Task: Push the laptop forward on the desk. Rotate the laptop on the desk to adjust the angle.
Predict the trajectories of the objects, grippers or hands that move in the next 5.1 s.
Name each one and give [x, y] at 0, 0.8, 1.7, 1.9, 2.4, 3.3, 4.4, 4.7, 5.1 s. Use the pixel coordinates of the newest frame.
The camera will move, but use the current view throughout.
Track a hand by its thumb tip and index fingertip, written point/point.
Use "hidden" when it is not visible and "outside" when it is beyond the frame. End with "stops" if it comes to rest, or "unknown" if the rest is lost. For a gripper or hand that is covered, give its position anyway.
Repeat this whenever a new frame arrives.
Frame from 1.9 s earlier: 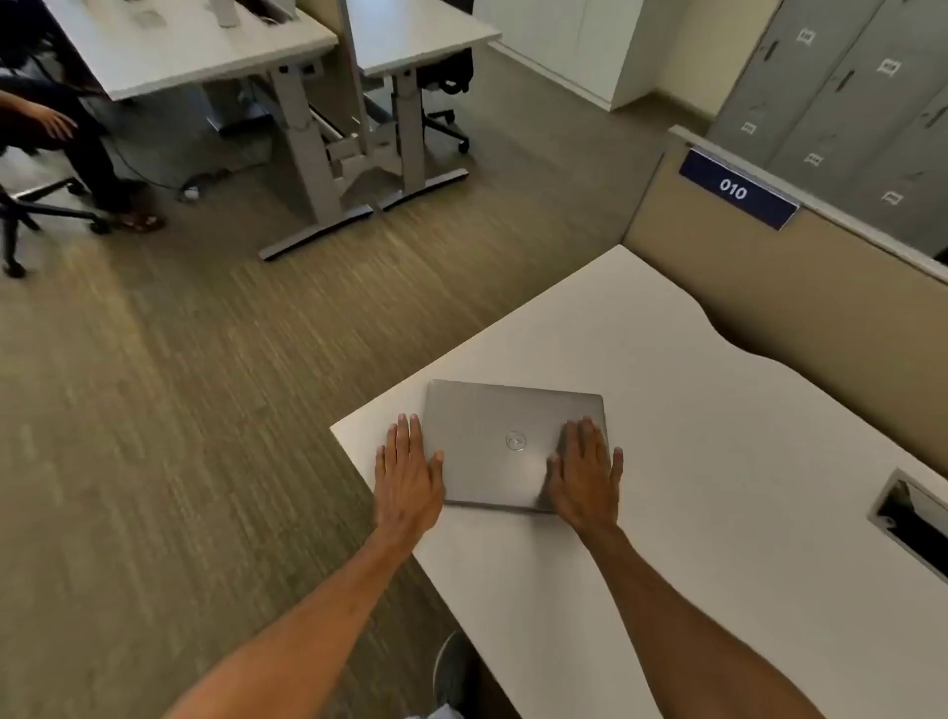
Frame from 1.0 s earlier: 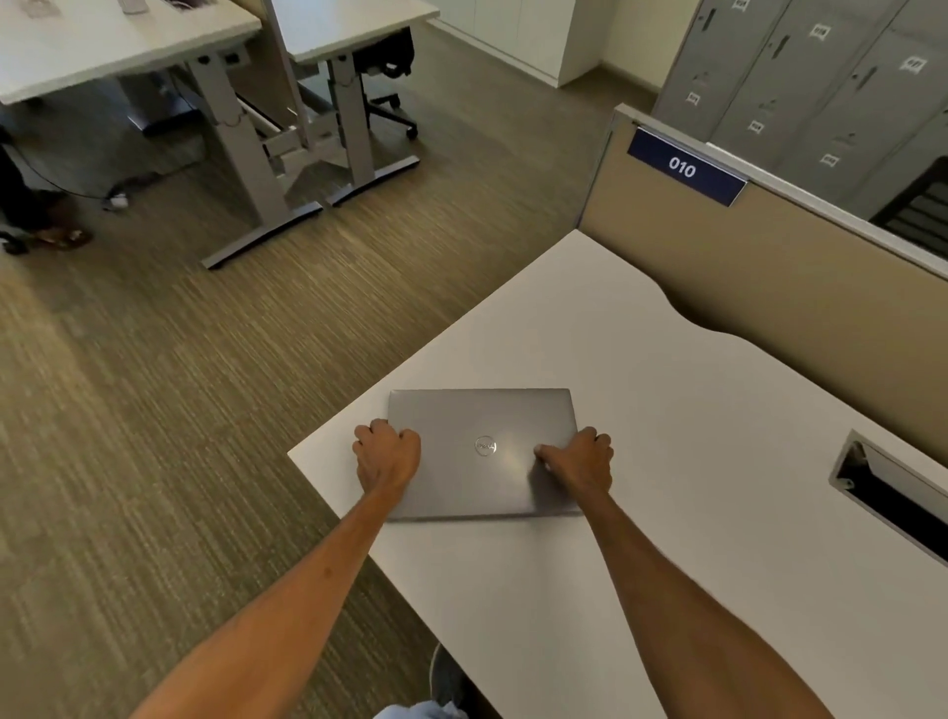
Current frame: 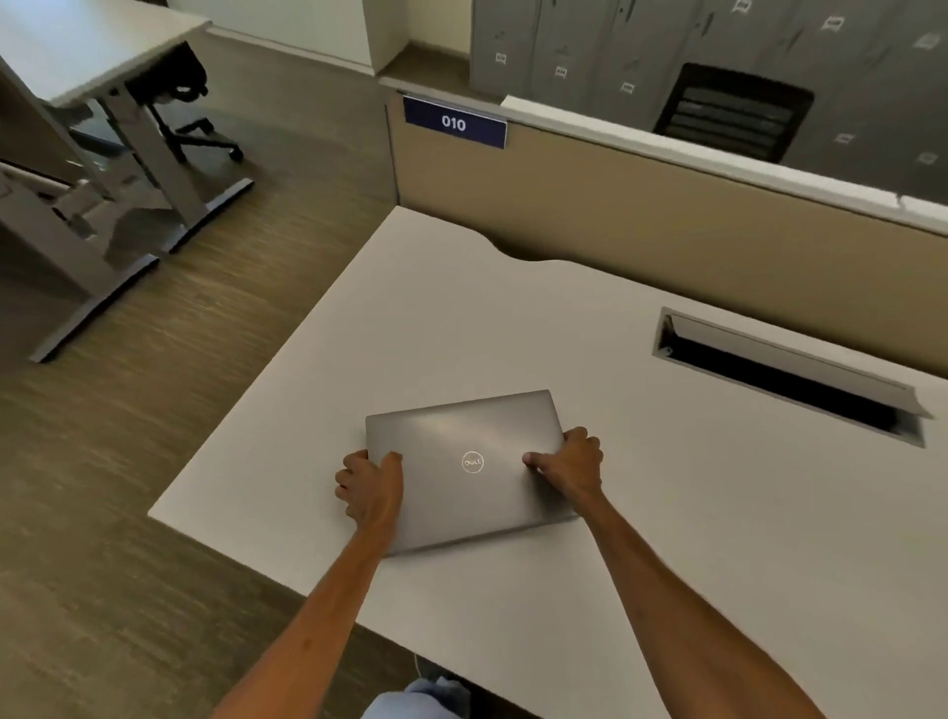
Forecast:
silver Dell laptop: [471, 465] [669, 556] [684, 562] [685, 562] [670, 562] [657, 553] stops
left hand: [393, 458]/[366, 461] [595, 532]/[557, 525] [601, 562]/[573, 531] [611, 550]/[581, 528] [604, 498]/[581, 489] [624, 457]/[610, 455] [610, 562]/[574, 548] [616, 564]/[580, 552] [628, 561]/[586, 545]
right hand: [524, 458]/[566, 443] [731, 564]/[773, 557] [778, 552]/[787, 552] [771, 560]/[784, 558] [758, 613]/[768, 626] [715, 639]/[721, 651] [694, 519]/[698, 506] [695, 519]/[702, 511] [695, 522]/[703, 513]

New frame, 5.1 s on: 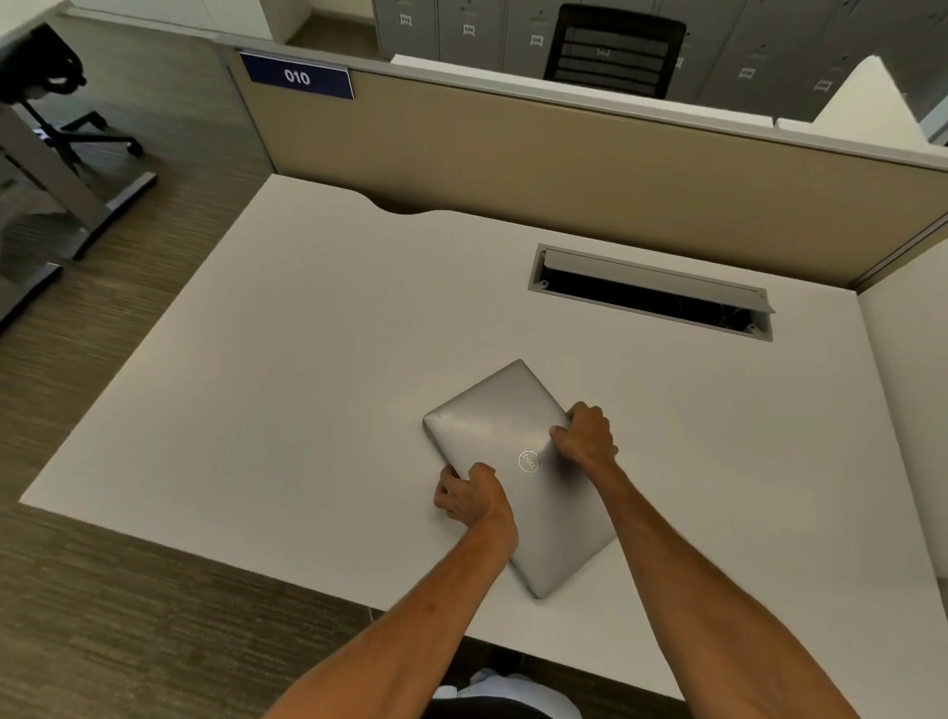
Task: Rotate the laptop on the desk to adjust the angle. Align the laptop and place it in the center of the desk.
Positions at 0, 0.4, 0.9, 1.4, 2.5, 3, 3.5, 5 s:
silver Dell laptop: [529, 464] [528, 469] [524, 471] [520, 475] [520, 474] [519, 473] [523, 479] [528, 495]
left hand: [488, 472]/[458, 467] [490, 460]/[465, 448] [494, 423]/[498, 418] [505, 423]/[508, 421] [429, 515]/[404, 525] [444, 509]/[426, 529] [449, 492]/[426, 496] [454, 443]/[456, 451]
right hand: [558, 431]/[569, 424] [574, 451]/[586, 448] [571, 486]/[589, 495] [566, 499]/[582, 512] [562, 413]/[570, 402] [559, 412]/[567, 400] [583, 434]/[587, 424] [619, 525]/[629, 512]

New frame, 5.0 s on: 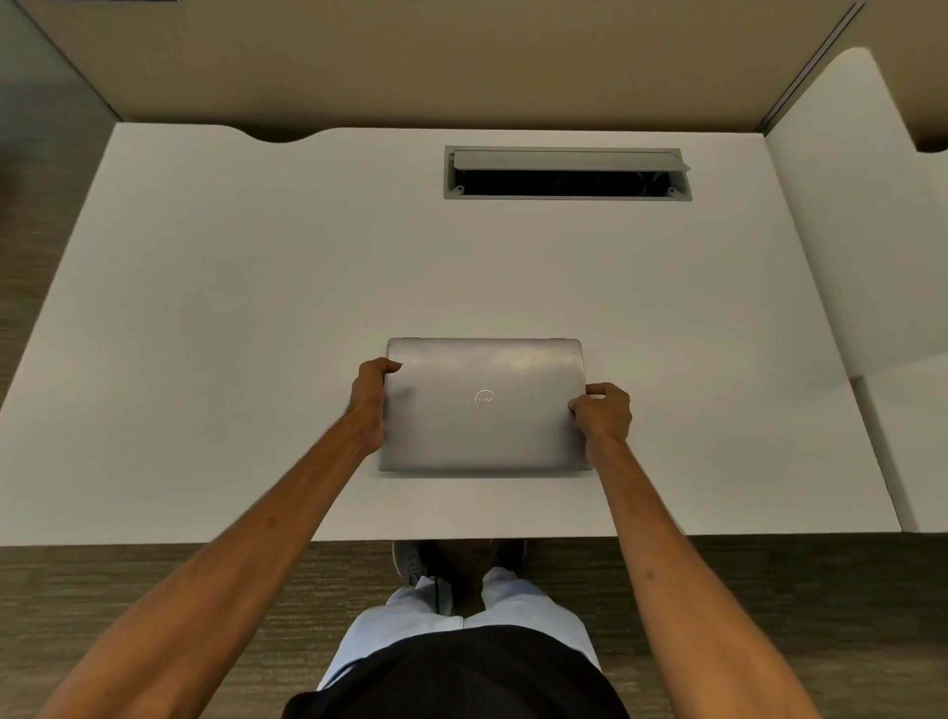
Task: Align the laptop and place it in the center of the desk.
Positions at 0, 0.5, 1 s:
left hand: [398, 367]/[403, 375] [397, 369]/[401, 378] [413, 382]/[382, 368]

